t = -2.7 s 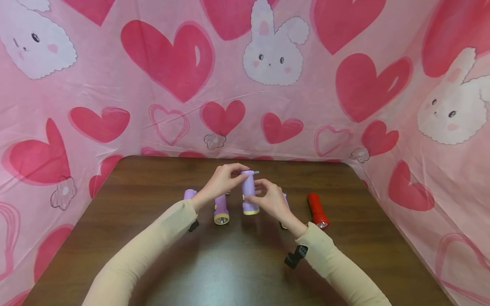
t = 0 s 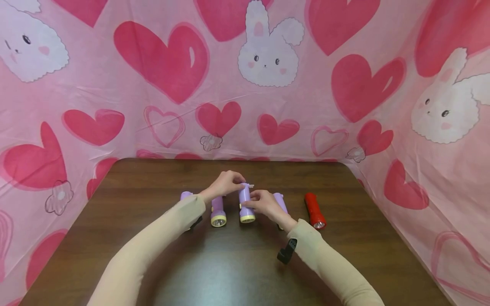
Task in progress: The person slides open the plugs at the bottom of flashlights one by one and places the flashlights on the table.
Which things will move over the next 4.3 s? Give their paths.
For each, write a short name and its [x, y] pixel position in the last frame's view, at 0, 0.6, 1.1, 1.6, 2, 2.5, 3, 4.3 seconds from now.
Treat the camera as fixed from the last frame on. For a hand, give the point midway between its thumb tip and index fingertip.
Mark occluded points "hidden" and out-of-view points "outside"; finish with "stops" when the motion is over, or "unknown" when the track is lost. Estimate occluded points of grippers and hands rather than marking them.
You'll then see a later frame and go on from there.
right hand: [244, 202] [244, 204] [243, 205] [244, 206] [244, 205] [245, 205] [252, 202] [276, 194]

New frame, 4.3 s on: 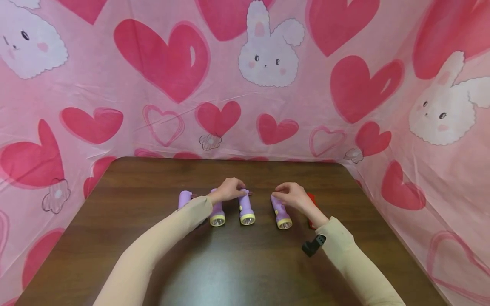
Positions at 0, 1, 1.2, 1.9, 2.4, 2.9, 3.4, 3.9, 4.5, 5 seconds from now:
purple flashlight with yellow rim: [280, 211] [280, 211] [280, 211] [280, 211] [283, 209] [283, 210] [282, 210] [283, 207] [283, 204] [280, 201]
right hand: [275, 194] [284, 204] [284, 206] [283, 210] [281, 212] [281, 212] [281, 211] [282, 207] [282, 204] [280, 201]

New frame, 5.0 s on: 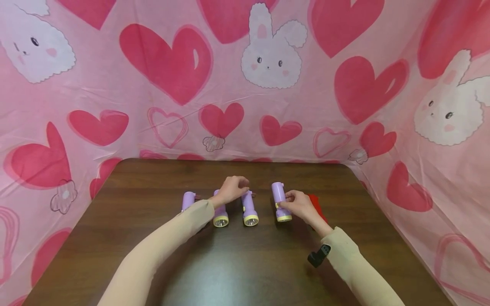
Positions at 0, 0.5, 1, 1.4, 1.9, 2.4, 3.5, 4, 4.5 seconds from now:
purple flashlight with yellow rim: [280, 201] [280, 199] [277, 197] [275, 196] [275, 195] [273, 195] [271, 193] stops
left hand: [248, 187] [254, 182] [263, 180] [267, 179] stops
right hand: [283, 202] [283, 199] [279, 197] [277, 196] [276, 195] [274, 196] [272, 194] stops

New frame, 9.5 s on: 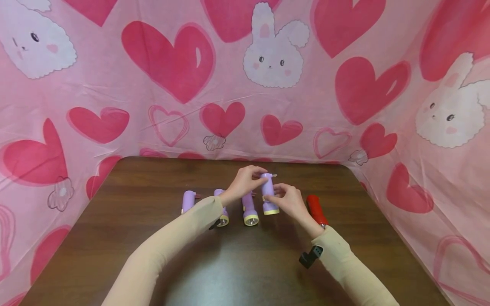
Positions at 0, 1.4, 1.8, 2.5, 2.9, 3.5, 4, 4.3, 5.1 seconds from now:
purple flashlight with yellow rim: [269, 194] [272, 201] [273, 202] [272, 204] [274, 205] stops
left hand: [268, 177] [272, 185] [272, 187] [272, 190] [273, 191] stops
right hand: [269, 194] [273, 200] [274, 201] [273, 203] [274, 204] [276, 205] [275, 205] [275, 205] [285, 200]

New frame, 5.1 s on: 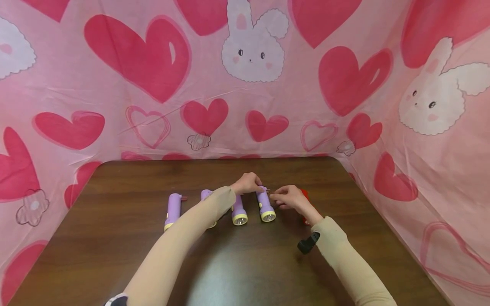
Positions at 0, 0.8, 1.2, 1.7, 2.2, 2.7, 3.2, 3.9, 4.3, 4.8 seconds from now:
red flashlight: [305, 196] [305, 196] [305, 196] [305, 196] [305, 196] [305, 206] [305, 206] [303, 200] [302, 196] [300, 193]
right hand: [273, 197] [295, 189] [303, 190] [308, 197] [307, 202] [308, 205] [308, 206] [306, 199] [305, 195] [303, 191]

